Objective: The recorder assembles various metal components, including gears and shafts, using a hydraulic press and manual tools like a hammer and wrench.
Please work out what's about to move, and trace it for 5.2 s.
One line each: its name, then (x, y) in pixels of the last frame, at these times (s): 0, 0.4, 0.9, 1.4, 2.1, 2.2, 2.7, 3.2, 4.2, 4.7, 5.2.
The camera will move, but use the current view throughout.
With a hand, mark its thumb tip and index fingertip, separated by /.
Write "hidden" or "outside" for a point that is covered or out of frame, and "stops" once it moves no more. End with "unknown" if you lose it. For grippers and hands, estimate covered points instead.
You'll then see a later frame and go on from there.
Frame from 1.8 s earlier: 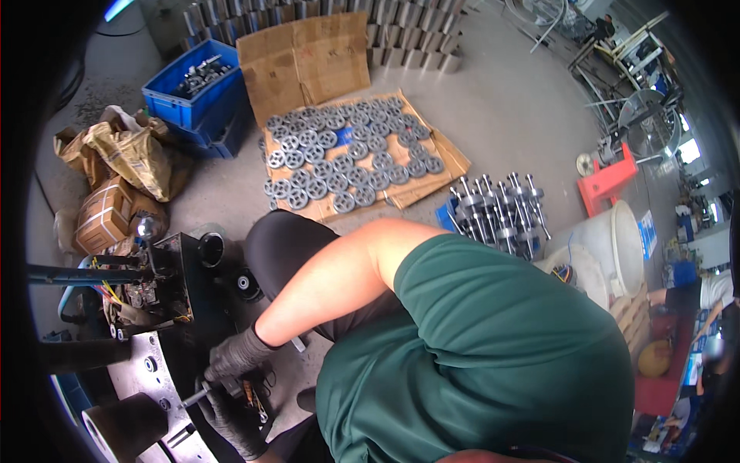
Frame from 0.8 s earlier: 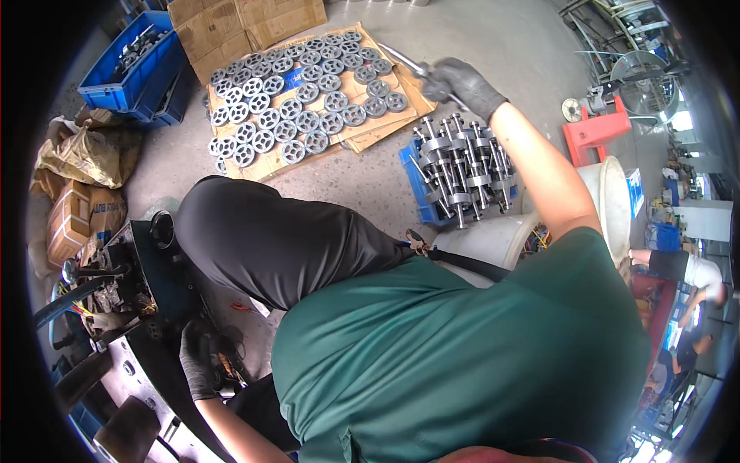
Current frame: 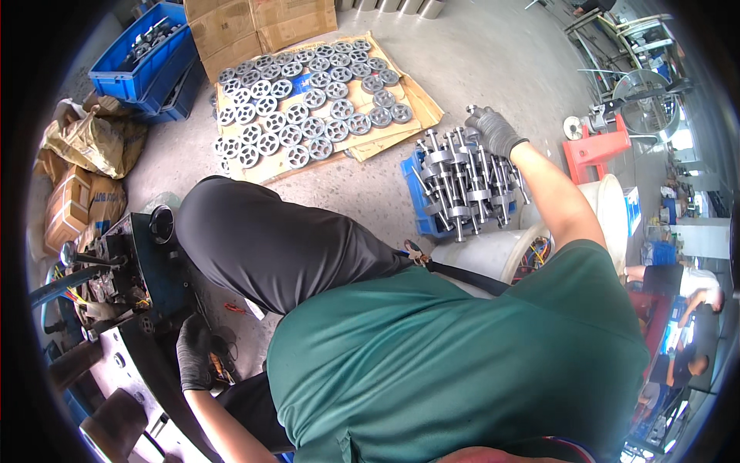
assembled gear shaft with bearings: (489, 134) (469, 146) (465, 147) (467, 148) (471, 148) (464, 151) hidden hidden hidden hidden hidden
left hand: (204, 331)/(198, 317) (203, 335)/(198, 322) (205, 341)/(200, 328) (200, 342)/(196, 329) (203, 342)/(193, 327) (201, 345)/(191, 330) (155, 437)/(143, 436) (366, 422)/(366, 423) (372, 377)/(373, 383) (390, 386)/(389, 386) outside
right hand: (476, 136)/(468, 126) (456, 139)/(458, 131) (452, 165)/(454, 131) (466, 165)/(458, 139) (469, 160)/(460, 142) (469, 152)/(455, 136) (192, 154)/(177, 153) (176, 249)/(176, 251) (126, 182)/(127, 186) (166, 223)/(162, 228) (164, 286)/(161, 286)

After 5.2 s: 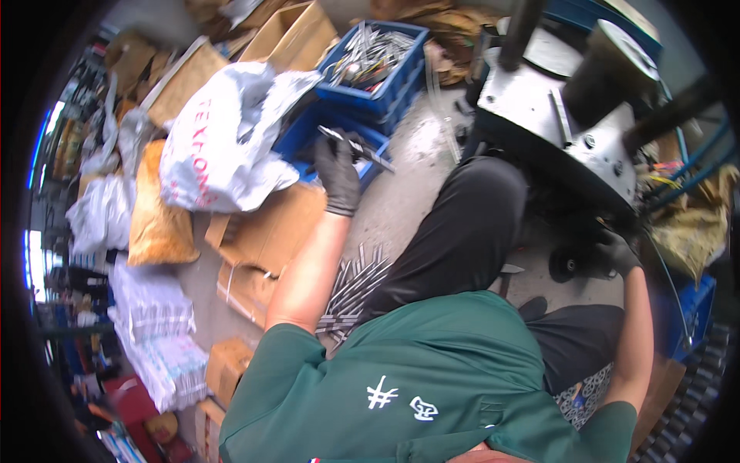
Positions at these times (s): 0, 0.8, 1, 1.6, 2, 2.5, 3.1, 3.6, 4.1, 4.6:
stepped steel shaft: (356, 148) (608, 161) (615, 167) (617, 188) (620, 199) (605, 340) (532, 405) (538, 388) (553, 387) (553, 392)
small ball bearing: hidden (617, 167) (615, 170) (645, 180) hidden hidden hidden hidden hidden hidden
left hand: (343, 138)/(345, 137) (610, 192)/(606, 191) (607, 184)/(605, 188) (600, 205)/(600, 195) (599, 209)/(602, 198) (590, 235)/(598, 231) (562, 242)/(569, 239) (545, 233)/(549, 230) (541, 236)/(546, 231) (540, 237)/(547, 234)
right hand: (597, 247)/(595, 236) (615, 183)/(623, 170) (610, 176)/(616, 170) (652, 188)/(645, 179) (625, 194)/(610, 194) (618, 334)/(611, 331) (538, 421)/(537, 413) (544, 400)/(542, 395) (563, 377)/(554, 379) (545, 363)/(540, 372)

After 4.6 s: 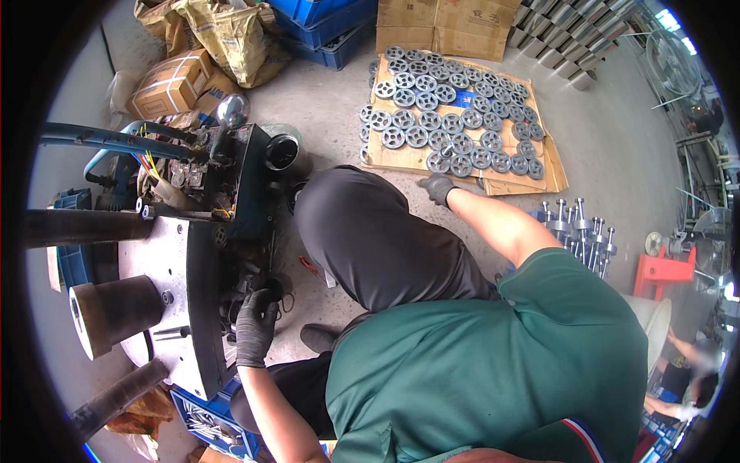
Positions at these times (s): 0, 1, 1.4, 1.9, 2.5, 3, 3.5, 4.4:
stepped steel shaft: (453, 147) (464, 144) (467, 166) (457, 172) (238, 202) (208, 324) (225, 319) (213, 328)
gray metal gear with holes: hidden (443, 149) (444, 161) (383, 187) (263, 247) (265, 278) (269, 308) (246, 318)
steel sleeve tube: (171, 333) (171, 333) (171, 333) (171, 333) (171, 333) (171, 333) (171, 333) (155, 342)
left hand: (273, 306)/(268, 293) (275, 316)/(270, 305) (281, 311)/(274, 302) (281, 304)/(273, 290) (236, 287)/(233, 280) (219, 311)/(232, 299) (232, 306)/(244, 299) (217, 313)/(219, 311)
right hand: (420, 174)/(433, 170) (426, 174)/(426, 142) (430, 168)/(443, 152) (418, 187)/(421, 179) (278, 245)/(251, 242) (267, 328)/(253, 343) (232, 240)/(217, 248) (252, 250)/(242, 244)

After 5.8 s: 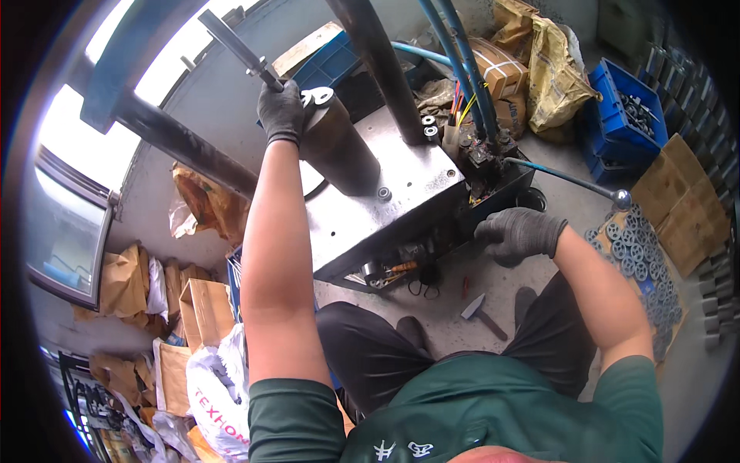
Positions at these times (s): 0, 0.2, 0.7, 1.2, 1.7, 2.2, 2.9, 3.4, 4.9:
stepped steel shaft: (273, 83) (275, 81) (281, 87) hidden hidden hidden hidden hidden (291, 97)
small ball bearing: (258, 67) (263, 67) (278, 80) hidden hidden hidden (278, 75) (282, 79) (284, 86)
steel sleeve tube: (229, 39) (244, 43) (272, 55) (275, 52) (276, 54) (270, 47) (264, 46) (269, 51) (266, 59)
press lever with ball knob: (567, 177) (567, 177) (551, 172) (554, 194) (553, 195) (552, 192) (553, 193) (550, 192) (550, 185)
left hand: (293, 83)/(291, 86) (295, 76)/(286, 86) (294, 70)/(285, 79) (282, 66)/(286, 71) (278, 70)/(285, 70) (282, 67)/(283, 70) (281, 68)/(284, 70) (298, 72)/(283, 73) (271, 84)/(283, 77)
right hand: (491, 254)/(482, 240) (491, 248)/(481, 233) (585, 212)/(574, 189) (572, 264)/(585, 249) (572, 252)/(582, 244) (574, 251)/(582, 243) (576, 247)/(584, 241) (579, 242)/(588, 240) (584, 234)/(579, 226)

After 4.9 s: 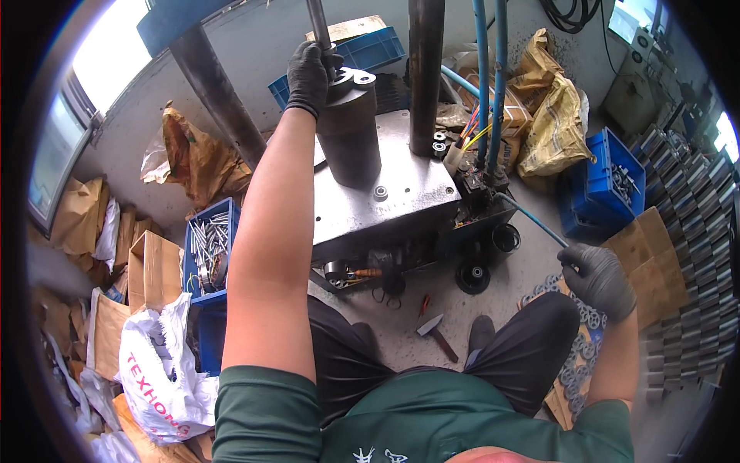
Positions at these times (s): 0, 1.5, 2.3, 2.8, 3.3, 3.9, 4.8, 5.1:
press lever with ball knob: (540, 223) (541, 226) (561, 186) (547, 154) (547, 154) (569, 162) (551, 169) (552, 157)
left hand: (315, 47)/(329, 45) (319, 55)/(332, 57) (322, 55)/(334, 54) (314, 52)/(329, 53) (290, 54)/(297, 53) (572, 279)/(638, 67) (434, 58)/outside (333, 140)/(254, 51)
right hand: (568, 270)/(565, 262) (571, 276)/(566, 266) (593, 146)/(593, 137) (564, 78)/(570, 76) (573, 90)/(572, 78) (579, 98)/(586, 98) (589, 111)/(588, 104) (586, 100)/(584, 90)

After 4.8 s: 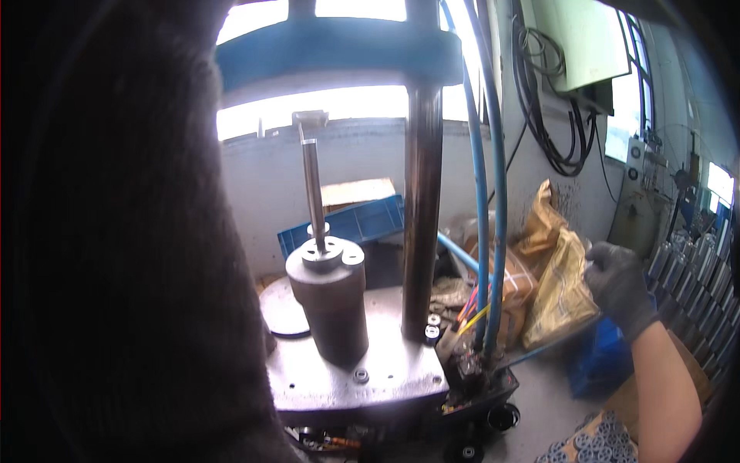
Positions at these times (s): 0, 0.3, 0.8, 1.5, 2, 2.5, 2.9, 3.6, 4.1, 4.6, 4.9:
stepped steel shaft: (320, 242) (320, 242) (320, 242) (320, 242) (320, 242) (326, 229) (330, 234) (311, 225) (297, 226) (336, 225) (338, 224)
small ball bearing: (318, 229) (318, 229) (318, 229) (318, 229) (318, 229) (325, 227) (329, 225) (303, 221) (282, 220) hidden hidden
gray metal gear with holes: (323, 253) (323, 253) (323, 253) (323, 253) (323, 253) (327, 235) (322, 245) (304, 219) (291, 220) (328, 202) (336, 196)
steel sleeve tube: (313, 183) (313, 183) (313, 183) (313, 183) (313, 183) (321, 178) (325, 179) (262, 204) (235, 207) (303, 141) (324, 128)
small ball bearing: (361, 376) (361, 376) (375, 399) (397, 432) (421, 420) (442, 408) (434, 340) (388, 281) (362, 247) (357, 256) (353, 254)
press lever with ball knob: (549, 346) (550, 334) (525, 407) (555, 409) (555, 409) (555, 409) (555, 409) (555, 409) (555, 409) (542, 404) (535, 401)
left hand: (261, 313)/(175, 68) (209, 358)/(184, 219) (371, 400)/(372, 377) (387, 424)/(390, 411) (323, 289)/(315, 269) (349, 226)/(330, 220) (329, 226)/(321, 215) (322, 213)/(306, 205) (307, 212)/(294, 213) (340, 193)/(336, 189) (349, 190)/(345, 184)
right hand: (592, 270)/(592, 261) (589, 258)/(586, 246) (563, 430)/(562, 411) (390, 444)/(384, 424) (418, 418)/(417, 407) (436, 422)/(437, 411) (400, 340)/(399, 327) (354, 259)/(358, 244) (346, 256)/(355, 232) (443, 369)/(446, 363) (564, 409)/(570, 399)

